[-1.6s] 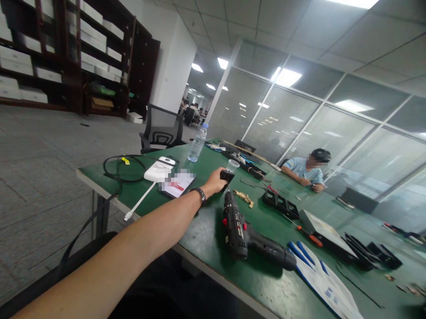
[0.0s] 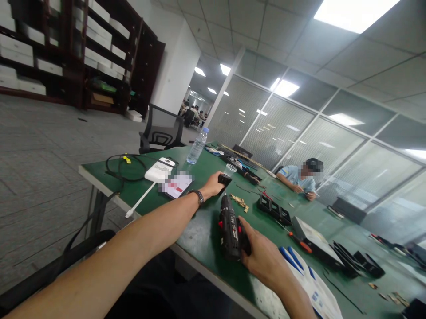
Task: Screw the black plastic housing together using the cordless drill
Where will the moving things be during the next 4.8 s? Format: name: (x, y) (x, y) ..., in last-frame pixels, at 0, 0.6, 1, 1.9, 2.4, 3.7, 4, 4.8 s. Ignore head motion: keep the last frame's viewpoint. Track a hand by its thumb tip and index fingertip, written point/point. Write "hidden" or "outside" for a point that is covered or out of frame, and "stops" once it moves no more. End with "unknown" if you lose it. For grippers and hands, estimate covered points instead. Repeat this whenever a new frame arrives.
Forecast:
right hand: (247, 252)/(240, 219) (245, 239)/(244, 227) (245, 240)/(245, 230) stops

